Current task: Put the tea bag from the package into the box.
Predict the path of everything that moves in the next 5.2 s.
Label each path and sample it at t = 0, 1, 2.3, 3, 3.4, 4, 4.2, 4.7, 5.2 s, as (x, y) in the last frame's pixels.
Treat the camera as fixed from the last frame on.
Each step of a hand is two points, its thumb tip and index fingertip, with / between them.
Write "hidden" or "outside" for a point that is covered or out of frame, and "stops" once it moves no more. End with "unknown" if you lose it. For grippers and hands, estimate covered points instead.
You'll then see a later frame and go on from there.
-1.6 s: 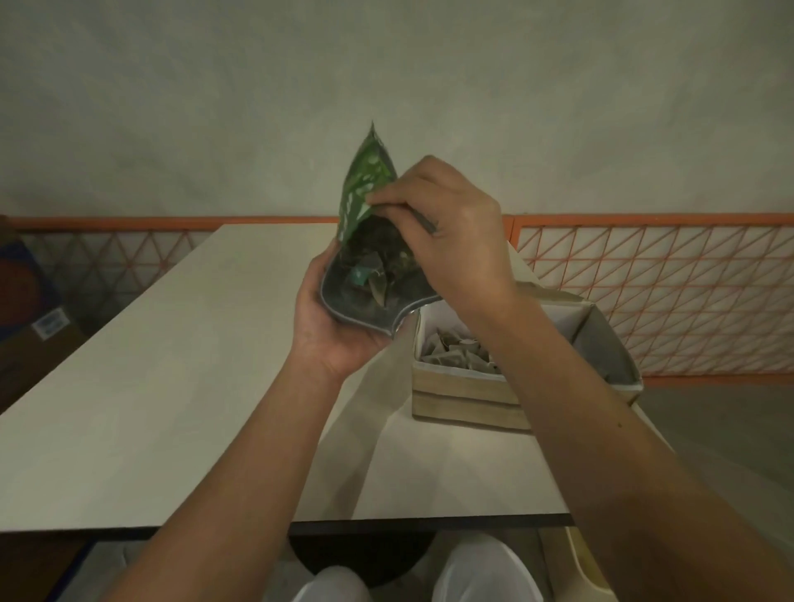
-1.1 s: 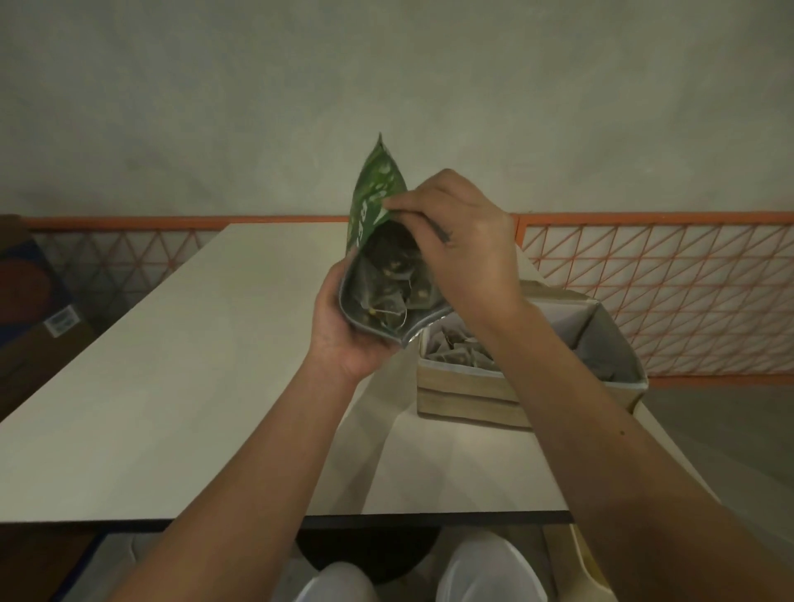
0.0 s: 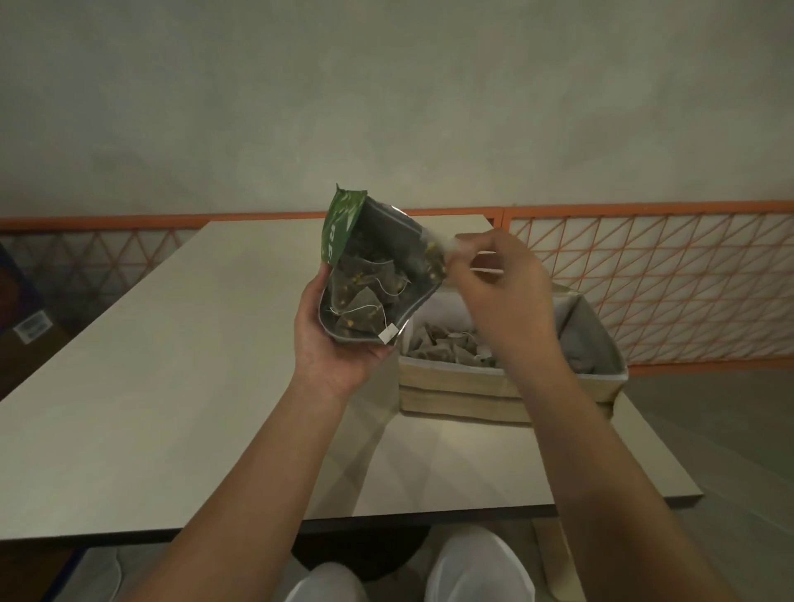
green foil tea pouch: (372, 269) (377, 263) (378, 259) (376, 249) (377, 252) (379, 259) (383, 259) (382, 260) (378, 253)
pyramid tea bag: (362, 313) (368, 309) (509, 300) hidden hidden hidden hidden hidden hidden
pyramid tea bag: hidden hidden hidden hidden (379, 295) (544, 249) (559, 273) hidden hidden
right hand: (452, 251)/(456, 254) (391, 309)/(399, 289) (511, 280)/(518, 294) (343, 287)/(346, 264) (353, 302)/(360, 297) (538, 242)/(545, 237) (560, 264)/(573, 275) (464, 284)/(466, 267) (366, 299)/(384, 294)

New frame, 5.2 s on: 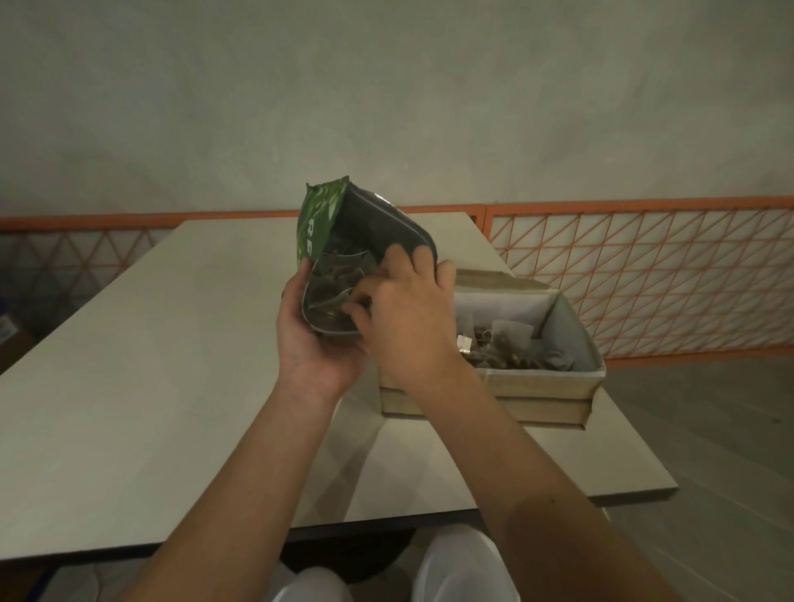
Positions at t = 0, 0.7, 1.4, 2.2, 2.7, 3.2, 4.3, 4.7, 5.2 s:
green foil tea pouch: (356, 252) (361, 259) (359, 262) (343, 259) (356, 260) (353, 260) (343, 265) (344, 256) (352, 260)
pyramid tea bag: (357, 302) (505, 262) hidden hidden hidden hidden hidden hidden hidden
pyramid tea bag: hidden hidden hidden (353, 258) (465, 312) hidden hidden hidden hidden
pyramid tea bag: hidden hidden hidden hidden hidden (375, 288) (423, 324) hidden hidden
pyramid tea bag: hidden hidden hidden hidden hidden hidden (313, 307) (308, 316) (323, 321)
left hand: (314, 265)/(363, 259) (320, 260)/(366, 251) (316, 261)/(360, 252) (311, 260)/(357, 252) (315, 262)/(362, 253) (311, 266)/(362, 261) (301, 268)/(347, 256) (302, 276)/(347, 263) (308, 277)/(351, 263)
right hand: (344, 300)/(362, 294) (515, 238)/(520, 241) (458, 307)/(461, 323) (380, 236)/(374, 232) (476, 290)/(476, 287) (374, 291)/(370, 278) (435, 292)/(442, 280) (320, 293)/(322, 277) (319, 310)/(318, 304)

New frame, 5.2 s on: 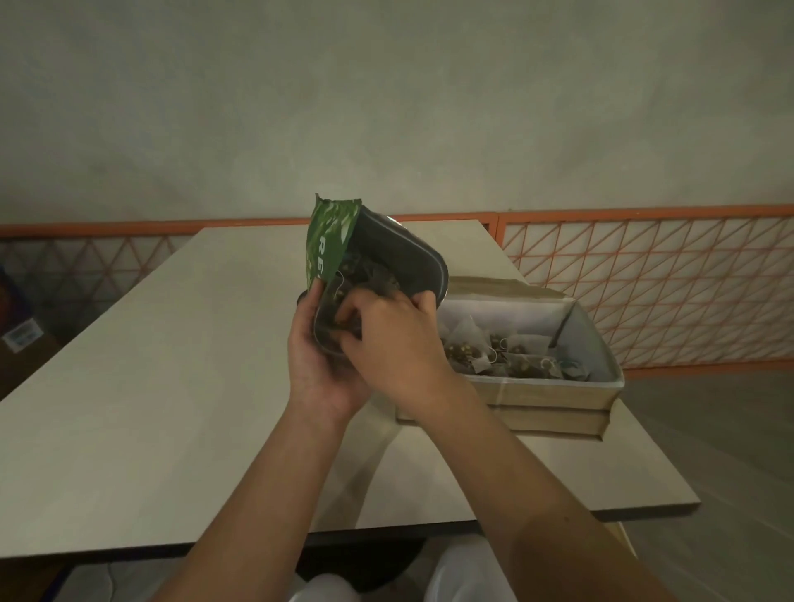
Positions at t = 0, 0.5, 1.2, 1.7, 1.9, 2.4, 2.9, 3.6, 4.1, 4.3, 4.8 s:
green foil tea pouch: (368, 268) (373, 265) (369, 279) (324, 263) (329, 245) (339, 261) (342, 269) (344, 270) (351, 274) (343, 276) (336, 283)
pyramid tea bag: (340, 328) (356, 319) hidden hidden hidden hidden hidden hidden hidden hidden hidden
pyramid tea bag: hidden hidden hidden hidden hidden (333, 286) (330, 293) (344, 277) (489, 282) hidden hidden
pyramid tea bag: hidden hidden hidden hidden hidden hidden hidden hidden (338, 316) (332, 318) (324, 326)
left hand: (326, 285)/(367, 271) (330, 281)/(373, 273) (326, 278)/(376, 272) (289, 260)/(351, 259) (308, 251)/(362, 251) (318, 255)/(370, 255) (312, 268)/(364, 265) (312, 272)/(362, 270) (311, 278)/(360, 271) (305, 277)/(356, 271) (297, 288)/(344, 279)
right hand: (336, 317)/(335, 311) (358, 302)/(352, 303) (454, 269)/(466, 239) (350, 225)/(335, 190) (364, 229)/(352, 189) (373, 218)/(364, 186) (333, 291)/(369, 250) (354, 278)/(359, 271) (492, 280)/(496, 276) (466, 311)/(468, 302) (358, 470)/(369, 441)

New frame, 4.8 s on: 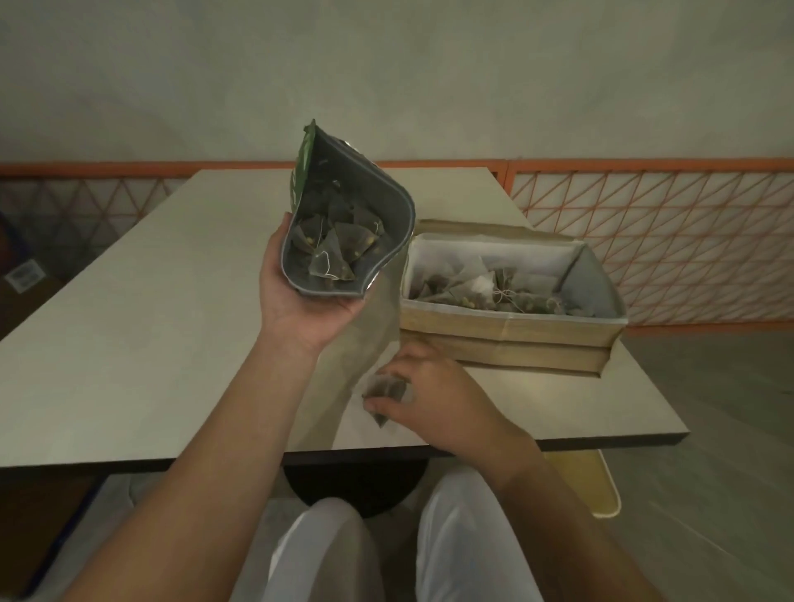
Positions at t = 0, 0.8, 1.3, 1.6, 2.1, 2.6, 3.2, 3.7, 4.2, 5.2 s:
green foil tea pouch: (342, 215) (369, 220) (366, 219) (375, 211) (369, 210) (364, 208) (369, 213) (363, 207) stops
pyramid tea bag: (330, 259) (354, 263) (359, 263) (361, 262) (424, 205) (460, 219) hidden hidden hidden hidden
pyramid tea bag: hidden hidden hidden hidden (379, 235) (373, 234) (381, 237) (398, 207) (480, 241) hidden
left hand: (302, 218)/(351, 211) (328, 220)/(379, 212) (328, 224)/(377, 218) (330, 221)/(380, 217) (329, 209)/(378, 203) (323, 212)/(372, 201) (329, 217)/(377, 209) (325, 209)/(376, 200) (322, 209)/(367, 198) (325, 206)/(374, 197)
right hand: (364, 397)/(374, 373) (539, 253)/(550, 233) (377, 247)/(374, 237) (338, 257)/(371, 257) (433, 208)/(443, 199) (461, 219)/(469, 209) (383, 240)/(396, 214) (417, 200)/(420, 199) (500, 226)/(503, 222) (404, 235)/(428, 242)

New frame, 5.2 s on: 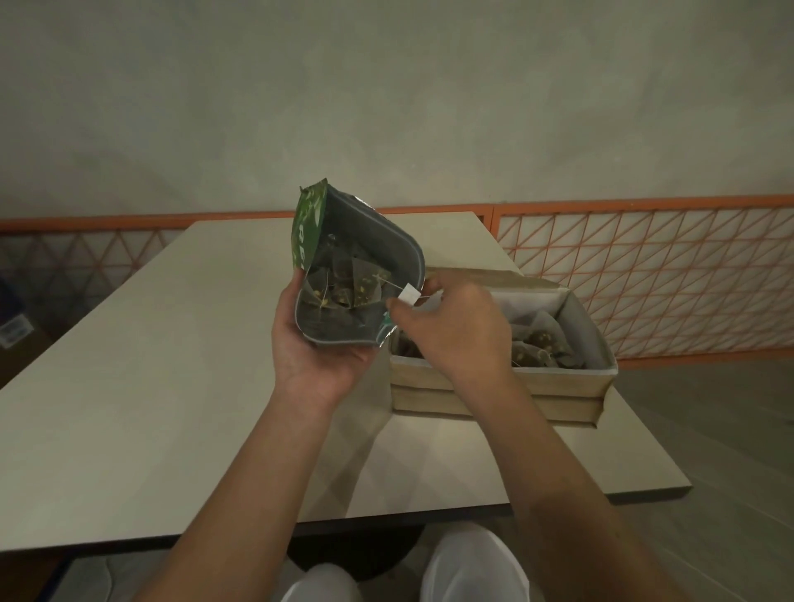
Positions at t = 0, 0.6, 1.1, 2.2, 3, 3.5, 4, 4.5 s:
pyramid tea bag: (368, 284) (361, 305) (467, 274) (475, 334) hidden hidden hidden hidden
pyramid tea bag: hidden hidden hidden hidden hidden hidden (379, 230) (469, 241)
right hand: (392, 294)/(415, 299) (445, 277)/(445, 278) (497, 172)/(493, 179) (494, 326)/(468, 310) (429, 264)/(423, 260) (348, 288)/(354, 276) (405, 204)/(404, 206) (506, 238)/(502, 235)

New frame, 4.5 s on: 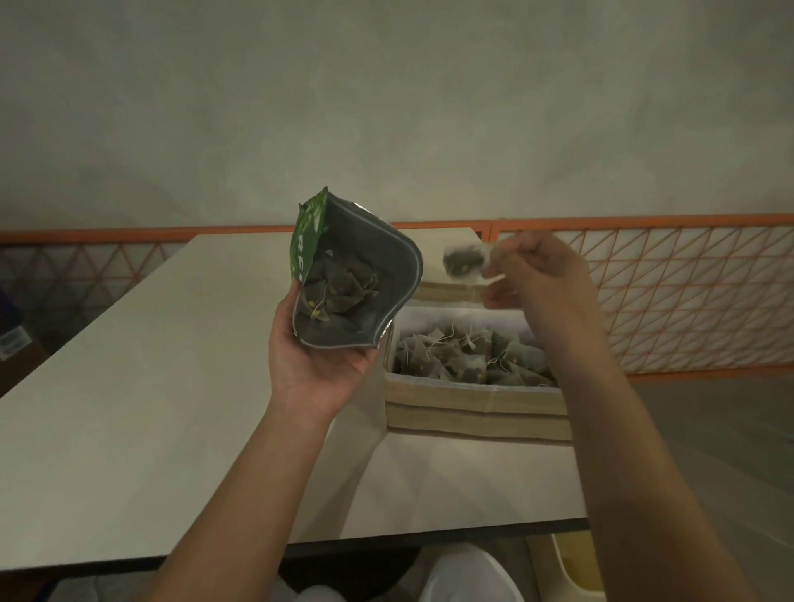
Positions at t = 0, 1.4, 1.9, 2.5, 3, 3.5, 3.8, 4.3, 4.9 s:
green foil tea pouch: (351, 272) (352, 278) (353, 279) (352, 285) (328, 289) (330, 266) (332, 262) (341, 270) (349, 292)
pyramid tea bag: hidden (330, 320) (399, 270) hidden hidden hidden hidden hidden hidden
left hand: (312, 281)/(356, 268) (306, 295)/(350, 286) (313, 291)/(361, 285) (305, 295)/(357, 288) (291, 290)/(343, 289) (304, 276)/(351, 272) (314, 277)/(359, 267) (317, 280)/(364, 275) (309, 297)/(364, 290)
right hand: (499, 258)/(495, 255) (315, 324)/(315, 322) (404, 266)/(397, 226) (444, 278)/(440, 268) (353, 251)/(345, 244) (372, 238)/(367, 203) (374, 244)/(369, 208) (386, 251)/(379, 217) (354, 344)/(369, 330)

